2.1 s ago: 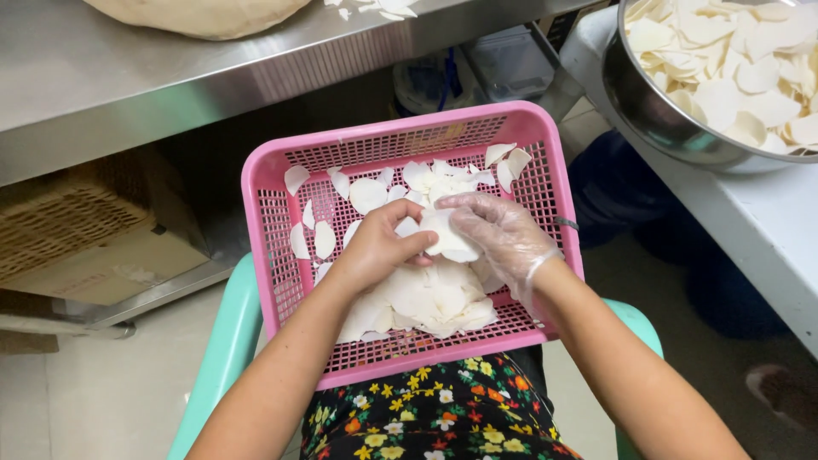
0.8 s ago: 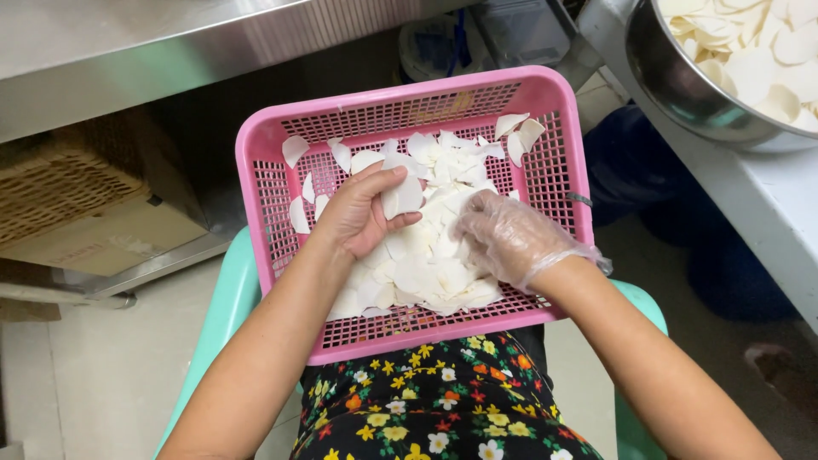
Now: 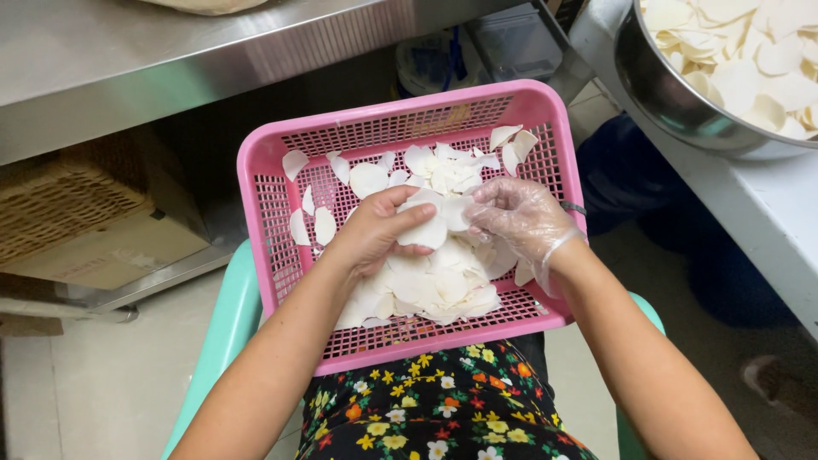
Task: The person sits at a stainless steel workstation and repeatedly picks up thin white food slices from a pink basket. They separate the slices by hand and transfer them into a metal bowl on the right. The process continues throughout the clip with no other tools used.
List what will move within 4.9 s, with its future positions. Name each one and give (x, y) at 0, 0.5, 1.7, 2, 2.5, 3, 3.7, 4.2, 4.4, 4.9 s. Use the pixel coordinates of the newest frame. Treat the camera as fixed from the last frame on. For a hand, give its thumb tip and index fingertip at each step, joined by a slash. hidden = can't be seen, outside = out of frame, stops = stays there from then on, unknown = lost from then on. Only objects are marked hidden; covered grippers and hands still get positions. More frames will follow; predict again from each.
handful of thin white slices: (423, 220) (383, 189) (413, 209) (422, 205) (381, 180) (386, 184) (401, 194) (387, 185) stops
left hand: (436, 210)/(436, 197) (395, 180)/(386, 168) (409, 200)/(417, 184) (408, 181)/(424, 182) (374, 171)/(372, 159) (381, 175)/(378, 160) (370, 156)/(405, 171) (358, 145)/(394, 157) stops
right hand: (467, 216)/(470, 202) (482, 213)/(484, 177) (472, 202)/(470, 171) (443, 191)/(447, 160) (437, 242)/(445, 211) (443, 223)/(443, 211) (430, 206)/(441, 161) (428, 281)/(434, 248) (429, 293)/(435, 258) (437, 279)/(430, 267)

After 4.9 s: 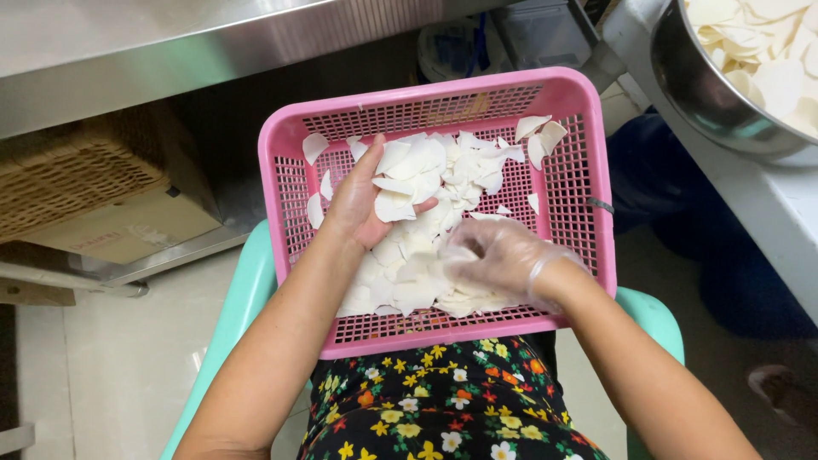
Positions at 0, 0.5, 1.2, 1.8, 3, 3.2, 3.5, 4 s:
handful of thin white slices: (408, 176) (405, 177) (412, 182) (404, 182) (409, 189) (419, 192) (420, 190) (430, 197)
left hand: (382, 133)/(417, 149) (378, 134)/(413, 149) (387, 145)/(416, 158) (382, 140)/(413, 152) (386, 145)/(418, 160) (400, 146)/(430, 160) (405, 146)/(434, 160) (414, 149)/(446, 167)
right hand: (456, 272)/(448, 260) (494, 199)/(498, 185) (484, 171)/(496, 151) (472, 275)/(473, 251) (502, 196)/(505, 179) (501, 186)/(504, 172) (496, 182)/(500, 157) (482, 164)/(481, 145)

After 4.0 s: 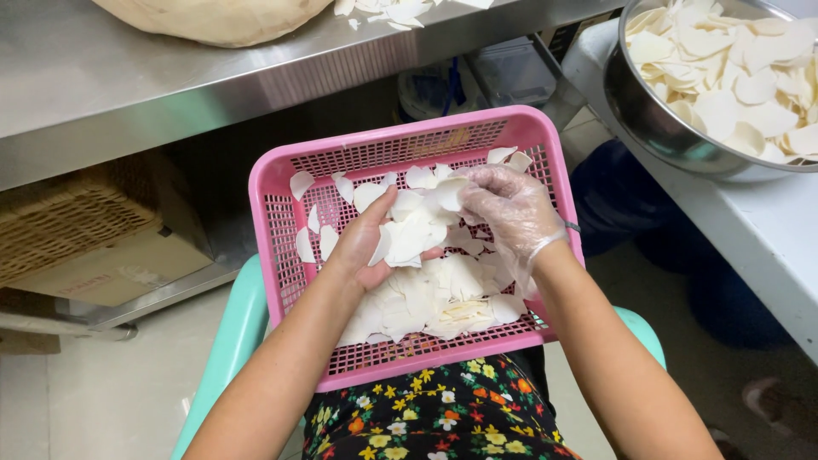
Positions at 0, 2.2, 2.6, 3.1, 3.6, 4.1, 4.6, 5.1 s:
single thin white slice: hidden hidden hidden hidden hidden hidden (764, 25) outside
left hand: (396, 183)/(428, 198) (372, 189)/(386, 173) (370, 194)/(384, 178) (370, 194)/(382, 179) (369, 195)/(381, 182) (360, 194)/(371, 181) (361, 193)/(372, 181) (356, 184)/(371, 170)
right hand: (459, 194)/(457, 178) outside (749, 38)/(740, 10) (747, 35)/(740, 25) (756, 16)/(729, 37) (791, 8)/outside (779, 49)/outside outside

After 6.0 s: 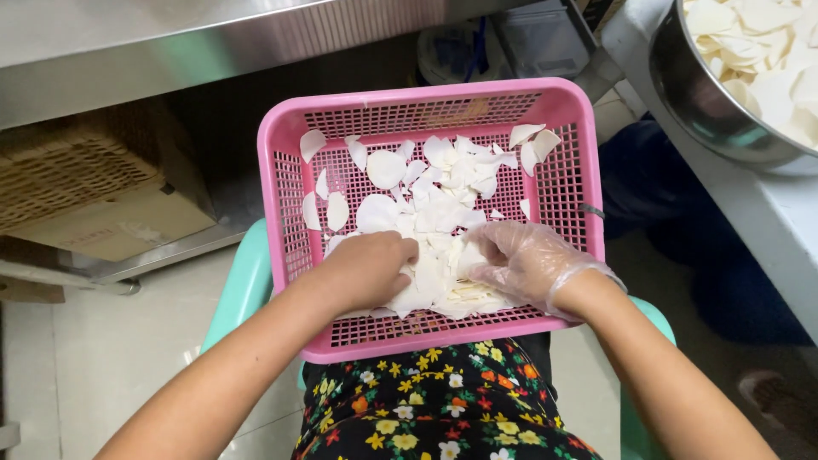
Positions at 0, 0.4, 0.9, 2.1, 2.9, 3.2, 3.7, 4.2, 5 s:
small stack of thin white slices: (470, 291) (473, 286) (474, 288) (455, 211) (473, 226) (476, 236) (472, 233) (462, 240) (488, 219)
left hand: (405, 279)/(411, 261) (440, 297)/(450, 281) (449, 305)/(445, 285) (452, 207)/(436, 183) (444, 206)/(449, 177) (436, 193)/(436, 170) (452, 196)/(471, 184) (442, 208)/(442, 197) (437, 207)/(443, 186)
right hand: (473, 281)/(479, 259) (482, 305)/(480, 272) (487, 295)/(486, 282) (483, 192)/(451, 186) (491, 212)/(461, 181) (496, 213)/(454, 181) (497, 192)/(457, 184) (495, 190)/(444, 195) (484, 204)/(477, 172)

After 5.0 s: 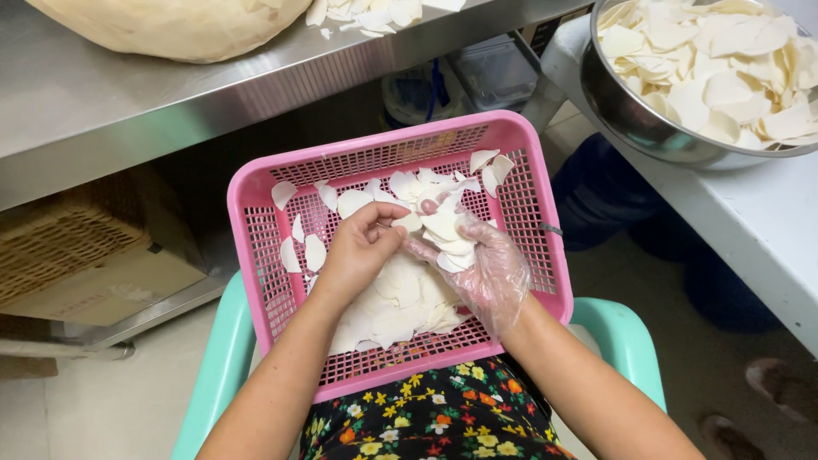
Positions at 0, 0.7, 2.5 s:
small stack of thin white slices: (447, 238) (423, 246) hidden
right hand: (444, 224)/(437, 196) (425, 255)/(419, 212) (504, 242)/(489, 214)

